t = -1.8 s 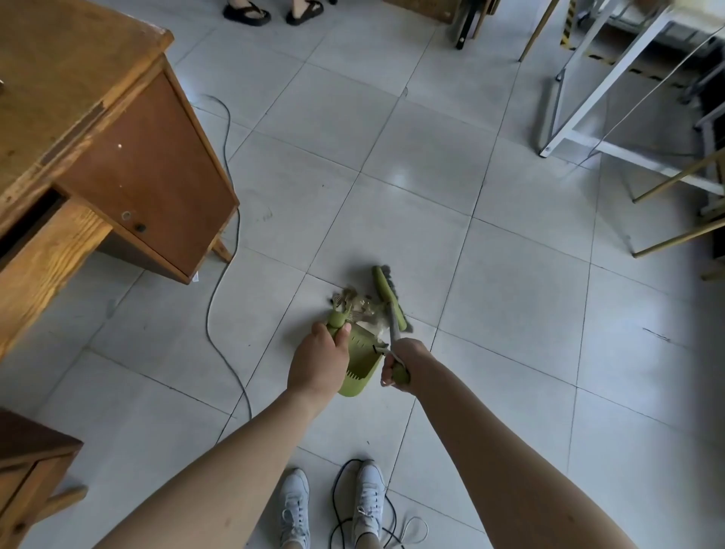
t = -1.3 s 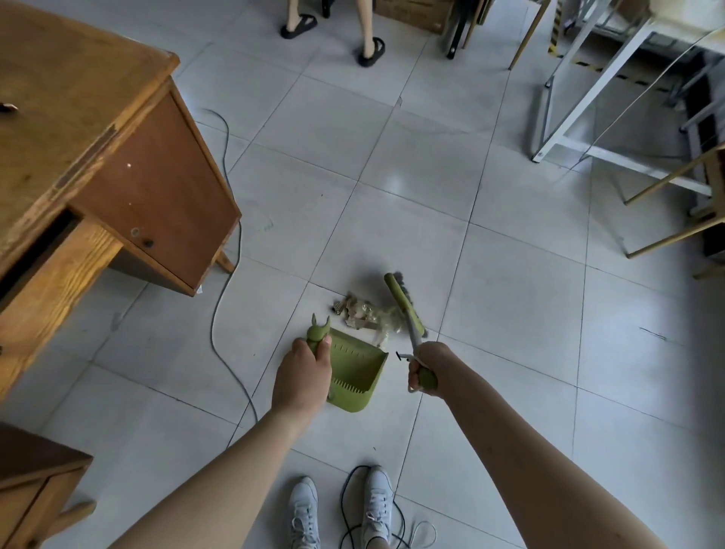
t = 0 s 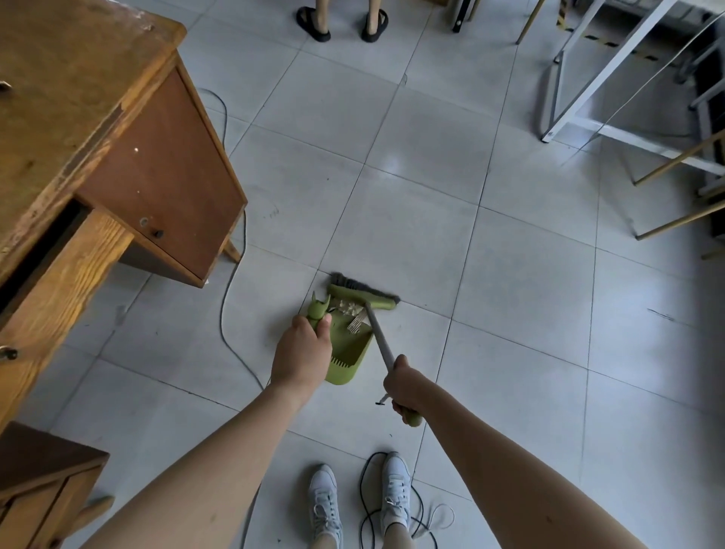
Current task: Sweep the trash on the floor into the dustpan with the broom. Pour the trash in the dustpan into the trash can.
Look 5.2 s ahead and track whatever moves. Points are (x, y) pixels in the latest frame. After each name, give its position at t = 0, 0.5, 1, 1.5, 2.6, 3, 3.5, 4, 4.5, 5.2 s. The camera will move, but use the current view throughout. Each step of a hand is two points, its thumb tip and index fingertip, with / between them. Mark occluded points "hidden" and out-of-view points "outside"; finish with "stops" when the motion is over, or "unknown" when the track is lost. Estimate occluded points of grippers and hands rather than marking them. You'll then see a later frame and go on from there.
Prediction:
green broom with metal shaft: (377, 332) (377, 379) (406, 358) (404, 427) (451, 465) (452, 480) (378, 506) outside outside hidden
green long-handled dustpan: (343, 344) (348, 375) (354, 399) (370, 437) (411, 486) (401, 489) outside outside outside hidden
pile of trash scraps: (352, 315) (363, 374) (385, 499) (385, 499) outside (437, 542) outside outside outside hidden
left hand: (324, 311)/(312, 330) (339, 328)/(324, 342) (340, 375)/(327, 388) (359, 435)/(342, 447) (393, 487)/(378, 505) (396, 473)/(380, 486) (271, 498)/(258, 512) outside outside unknown
right hand: (399, 382)/(394, 371) (403, 423)/(402, 416) (448, 393)/(440, 410) (442, 457)/(442, 499) (493, 494)/(495, 528) (503, 513)/(506, 538) (428, 477)/(426, 486) outside outside unknown

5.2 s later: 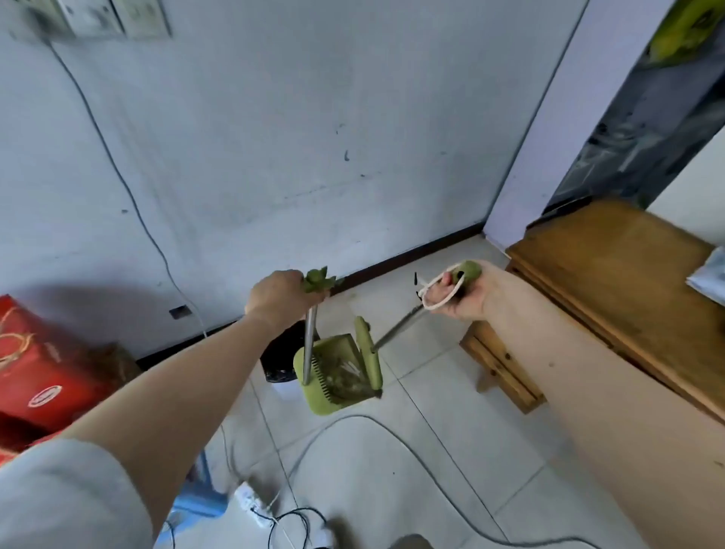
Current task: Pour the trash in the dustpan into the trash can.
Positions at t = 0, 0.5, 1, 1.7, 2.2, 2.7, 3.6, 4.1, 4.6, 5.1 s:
green broom with metal shaft: (395, 328) (347, 267) (318, 260) (330, 272) (320, 292) (317, 287) (338, 270) (342, 270) (357, 237) (358, 268)
green long-handled dustpan: (333, 372) (278, 307) (264, 295) (272, 280) (263, 300) (258, 303) (270, 305) (271, 320) (270, 331) (272, 301)
pile of trash scraps: (348, 378) (295, 311) (271, 299) (287, 294) (279, 328) (274, 346) hidden hidden hidden hidden
left hand: (331, 290)/(300, 299) (255, 250)/(232, 258) (270, 268)/(254, 265) (275, 306)/(263, 291) (266, 326)/(258, 314) (260, 327)/(253, 319) (253, 324)/(246, 314) (259, 330)/(251, 315) (272, 328)/(256, 315) (230, 343)/(245, 347)
right hand: (443, 281)/(439, 276) (370, 222)/(370, 219) (346, 225)/(334, 229) (349, 236)/(341, 242) (344, 252)/(334, 258) (341, 234)/(327, 246) (367, 212)/(357, 225) (378, 200)/(360, 212) (390, 174)/(383, 186) (387, 208)/(378, 211)

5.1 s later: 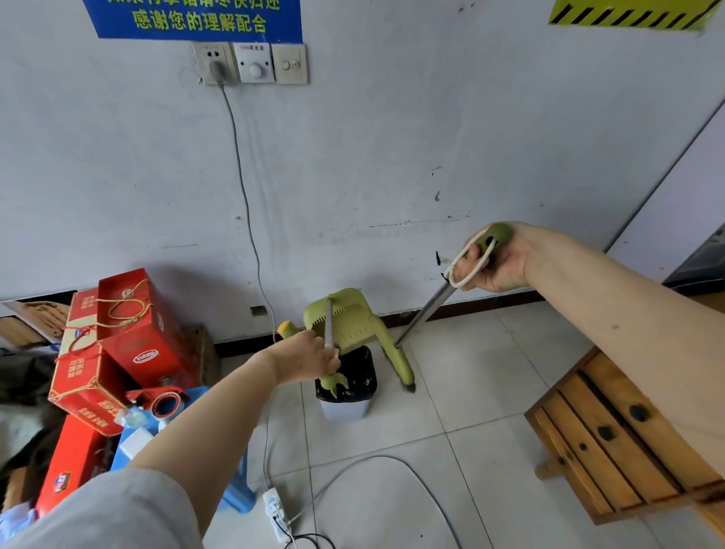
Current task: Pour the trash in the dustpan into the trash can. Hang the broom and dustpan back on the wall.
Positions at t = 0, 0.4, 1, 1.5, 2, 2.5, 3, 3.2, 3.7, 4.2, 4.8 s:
green broom with metal shaft: (426, 312) (421, 303) (426, 272) (426, 235) (430, 248) (432, 252) (393, 271) (379, 277) (364, 252) (386, 241) (400, 235)
green long-handled dustpan: (339, 324) (339, 333) (352, 312) (387, 317) (394, 335) (400, 357) (377, 379) (364, 383) (389, 372) (399, 349) (431, 349)
left hand: (295, 353)/(306, 360) (316, 338)/(323, 341) (345, 273)/(324, 255) (371, 235)/(363, 215) (394, 239)/(387, 222) (420, 218)/(385, 236) (389, 212)/(368, 238) (373, 216)/(354, 239) (378, 208)/(341, 230) (398, 199)/(369, 218) (411, 201)/(393, 201)
right hand: (467, 259)/(457, 261) (459, 259)/(448, 261) (439, 214)/(433, 211) (424, 153)/(430, 156) (425, 158)/(430, 163) (406, 150)/(422, 168) (397, 179)/(385, 196) (391, 271)/(382, 260) (354, 257)/(353, 258) (355, 265)/(346, 250) (364, 254)/(373, 257)

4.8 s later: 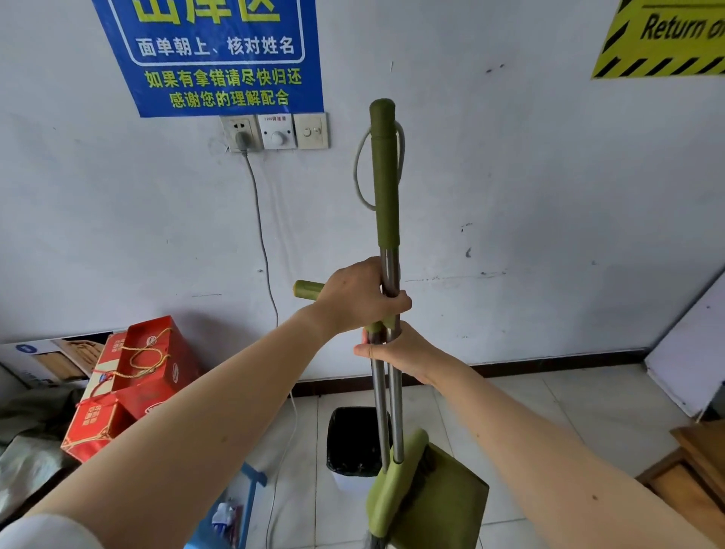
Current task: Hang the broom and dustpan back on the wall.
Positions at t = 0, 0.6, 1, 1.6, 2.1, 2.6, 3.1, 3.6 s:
green broom with metal shaft: (393, 331) (467, 334) (484, 306) (509, 250) (514, 207) (524, 170) (501, 154) (496, 162)
green long-handled dustpan: (419, 487) (458, 480) (453, 387) (476, 315) (508, 234) (523, 192) (492, 181) (489, 186)
left hand: (404, 295)/(385, 293) (506, 229)/(504, 247) (483, 124)/(502, 146) (557, 109)/(543, 113) (533, 89)/(533, 101) (513, 79)/(515, 78) (492, 62)/(494, 60) (486, 71)/(484, 74)
right hand: (352, 347)/(365, 348) (419, 369)/(424, 364) (440, 360)/(441, 358) (486, 294)/(479, 292) (493, 241)/(486, 242) (522, 91)/(502, 110) (514, 59)/(511, 71) (505, 69)/(510, 85)

